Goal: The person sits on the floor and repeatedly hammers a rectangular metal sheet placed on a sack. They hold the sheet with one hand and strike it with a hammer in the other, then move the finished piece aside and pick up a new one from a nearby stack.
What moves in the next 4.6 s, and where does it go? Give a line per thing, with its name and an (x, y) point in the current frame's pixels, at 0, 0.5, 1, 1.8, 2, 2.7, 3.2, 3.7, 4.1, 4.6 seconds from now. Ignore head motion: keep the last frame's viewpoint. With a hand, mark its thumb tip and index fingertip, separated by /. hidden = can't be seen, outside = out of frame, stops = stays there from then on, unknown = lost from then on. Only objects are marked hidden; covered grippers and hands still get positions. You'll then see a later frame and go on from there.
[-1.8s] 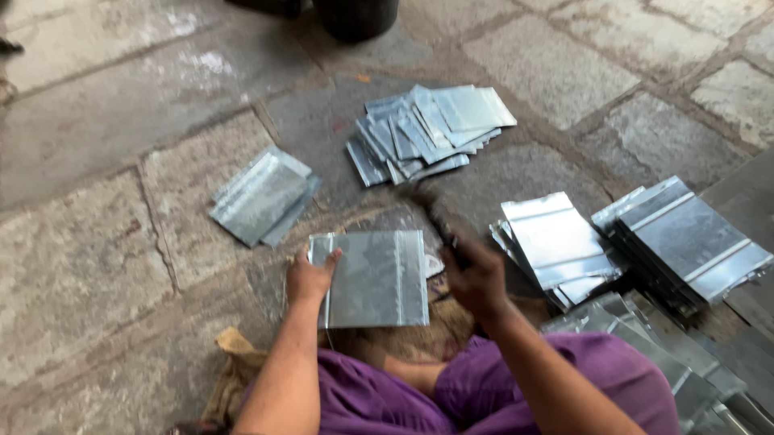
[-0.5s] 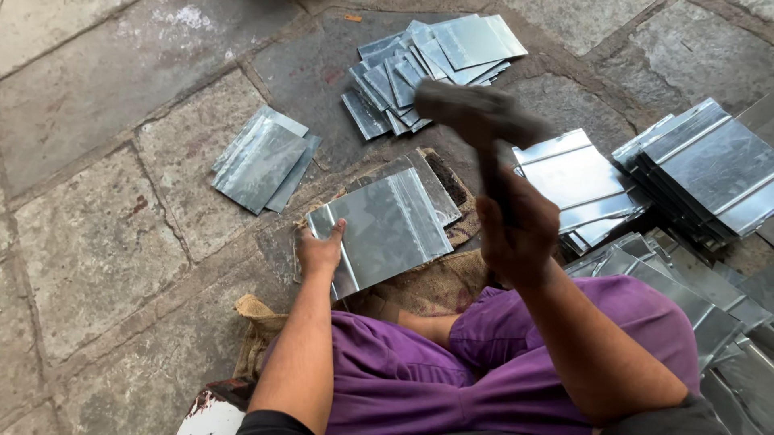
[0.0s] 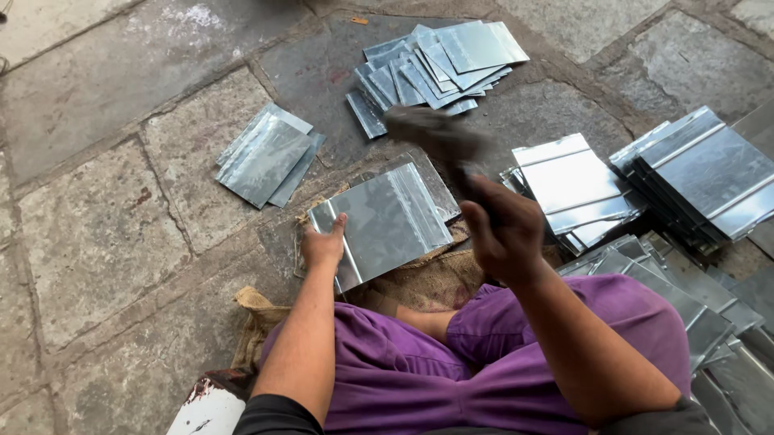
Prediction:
ball-peen hammer: (455, 167) (454, 161) (446, 176) (442, 210) (457, 208) (469, 186) (452, 201) (449, 206) (459, 202) (458, 203)
left hand: (347, 216)/(317, 230) (346, 216)/(318, 227) (342, 212)/(318, 226) (337, 205)/(319, 218) (337, 206)/(319, 220) (342, 208)/(312, 216) (343, 208)/(311, 215) (338, 205)/(313, 215) stops
right hand: (468, 212)/(466, 192) (467, 203)/(462, 197) (464, 210)/(459, 214) (459, 228)/(461, 233) (472, 223)/(480, 224) (471, 204)/(469, 213) (465, 221)/(462, 217) (458, 226)/(461, 223) (472, 226)/(464, 224) (472, 230)/(470, 231)

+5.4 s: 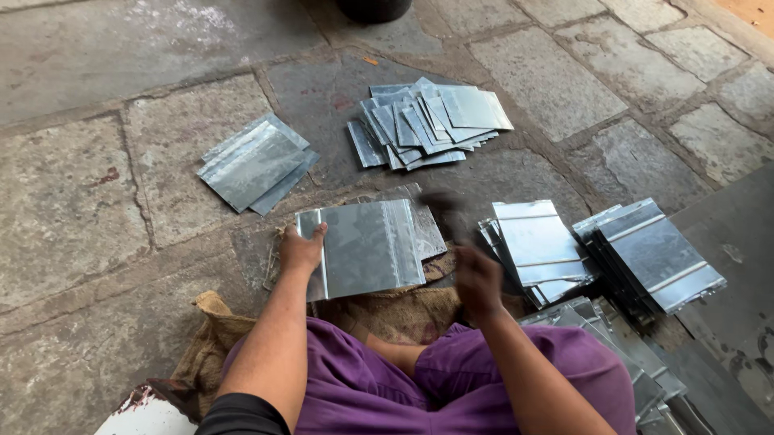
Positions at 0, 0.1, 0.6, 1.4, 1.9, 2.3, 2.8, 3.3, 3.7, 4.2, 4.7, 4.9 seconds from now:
ball-peen hammer: (457, 227) (438, 231) (461, 214) (420, 240) (454, 238) (470, 238) (465, 218) (430, 224) (462, 229) (471, 226) (451, 234) (434, 231)
ribbed rectangular metal sheet: (359, 249) (359, 253) (360, 252) (357, 254) (349, 236) (381, 246) (377, 249) (371, 252) (373, 252) (371, 249) stops
left hand: (324, 228)/(298, 233) (324, 228)/(296, 232) (323, 230)/(294, 232) (319, 233)/(298, 239) (290, 223)/(288, 230) (314, 258)/(343, 253) (345, 249)/(309, 242) (343, 251)/(308, 244) (340, 251)/(313, 251) (338, 248)/(308, 245) (336, 245)/(304, 245) (334, 246)/(296, 241)
right hand: (459, 245)/(454, 259) (449, 253)/(450, 252) (473, 241)/(461, 247) (429, 262)/(428, 261) (457, 257)/(459, 263) (471, 252)/(468, 262) (471, 247)/(470, 243) (435, 243)/(438, 237) (459, 250)/(456, 236) (467, 252)/(460, 247) (450, 256)/(445, 252) (440, 266)/(439, 263)

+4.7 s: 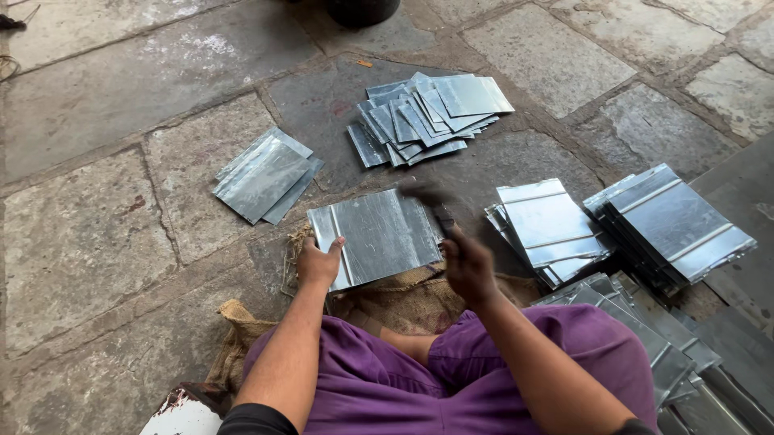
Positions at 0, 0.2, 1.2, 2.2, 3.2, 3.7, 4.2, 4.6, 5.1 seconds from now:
ball-peen hammer: (441, 216) (428, 215) (451, 229) (502, 207) (499, 210) (459, 224) (685, 231) (473, 178) (443, 236)
ribbed rectangular metal sheet: (375, 238) (373, 236) (349, 222) (383, 248) (362, 230) (356, 224) stops
left hand: (342, 239)/(313, 242) (340, 241)/(305, 239) (321, 246)/(320, 257) (413, 246)/(391, 215) (324, 223)/(304, 236) (323, 216)/(293, 229) (317, 212)/(295, 229) (318, 212)/(294, 223) (317, 212)/(289, 222)
right hand: (442, 238)/(439, 234) (438, 249)/(437, 246) (459, 249)/(464, 251) (500, 225)/(489, 243) (490, 235)/(491, 225) (463, 249)/(466, 240) (540, 222)/(541, 213) (475, 213)/(478, 222) (450, 265)/(448, 259)

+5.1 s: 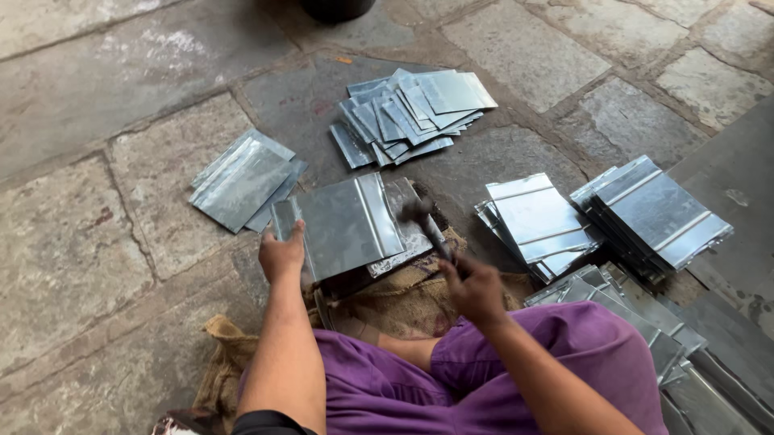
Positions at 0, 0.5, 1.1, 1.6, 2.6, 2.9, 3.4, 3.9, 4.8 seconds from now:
ball-peen hammer: (435, 236) (432, 253) (468, 224) (679, 218) (449, 195) (559, 173) (477, 166) (433, 186) (422, 237)
ribbed rectangular metal sheet: (339, 227) (335, 228) (346, 234) (348, 235) (346, 235) (349, 242) (349, 246) (348, 246) (339, 237)
left hand: (301, 216)/(271, 228) (300, 223)/(277, 235) (308, 222)/(275, 233) (309, 221)/(277, 227) (310, 223)/(277, 222) (312, 229)/(282, 228) (312, 231)/(282, 231) (311, 234)/(282, 232) (300, 227)/(283, 244)
right hand: (445, 265)/(442, 259) (445, 278)/(445, 271) (460, 249)/(461, 239) (614, 217)/(627, 197) (454, 229)/(453, 237) (505, 213)/(498, 208) (475, 214)/(467, 207) (439, 220)/(436, 216) (435, 258)/(436, 250)

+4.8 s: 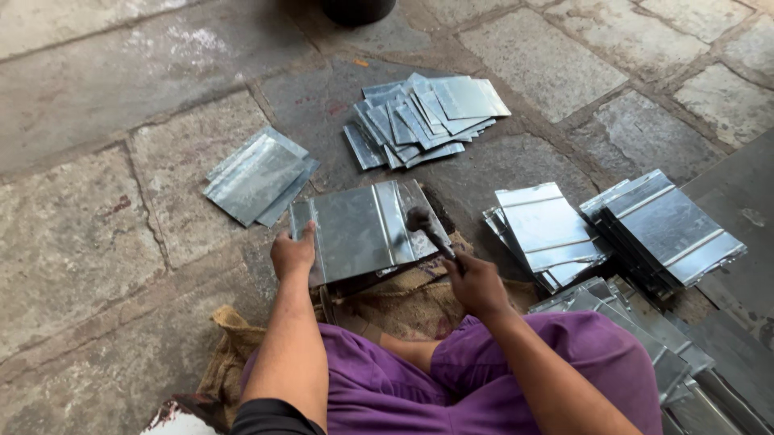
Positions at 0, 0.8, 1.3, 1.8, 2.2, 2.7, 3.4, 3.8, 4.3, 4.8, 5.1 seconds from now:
ball-peen hammer: (435, 238) (442, 246) (497, 201) (450, 204) (452, 193) (433, 204) (440, 227) (502, 193) (469, 216) (537, 207) (426, 237)
ribbed rectangular metal sheet: (353, 233) (353, 232) (358, 239) (356, 241) (354, 244) (351, 245) (349, 238) (378, 225) (374, 236) (340, 221) (340, 220)
left hand: (315, 222)/(297, 238) (312, 222)/(298, 241) (327, 226)/(287, 231) (326, 231)/(286, 236) (324, 232)/(286, 236) (319, 237)/(296, 249) (303, 224)/(300, 237) (317, 232)/(332, 232) (338, 236)/(320, 239) (305, 225)/(280, 226) (305, 222)/(277, 222)
right hand: (447, 259)/(449, 251) (454, 269)/(456, 264) (484, 241)/(483, 228) (454, 236)/(450, 234) (460, 228)/(457, 223) (442, 238)/(441, 236) (447, 248)/(450, 251) (493, 220)/(488, 227) (465, 243)/(466, 235) (503, 241)/(510, 221) (434, 254)/(434, 243)

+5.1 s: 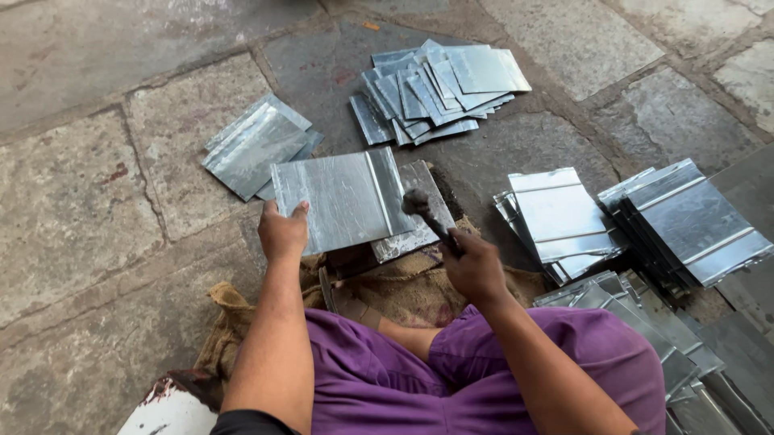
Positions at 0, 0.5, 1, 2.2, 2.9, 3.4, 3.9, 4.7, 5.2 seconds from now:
ball-peen hammer: (433, 222) (442, 219) (437, 216) (496, 182) (472, 211) (484, 211) (490, 211) (452, 194) (452, 205)
ribbed rectangular metal sheet: (342, 201) (345, 203) (346, 204) (350, 208) (350, 208) (352, 212) (354, 216) (352, 215) (355, 228)
left hand: (306, 201)/(277, 200) (306, 202)/(279, 202) (307, 201)/(284, 200) (311, 207)/(289, 203) (312, 207)/(292, 195) (315, 209)/(289, 193) (318, 209)/(289, 192) (319, 206)/(293, 184) (319, 216)/(290, 198)
right hand: (440, 241)/(441, 230) (446, 241)/(451, 225) (440, 239)/(445, 225) (488, 219)/(494, 201) (463, 231)/(469, 215) (471, 229)/(483, 211) (480, 231)/(487, 217) (463, 219)/(468, 207) (454, 232)/(457, 221)

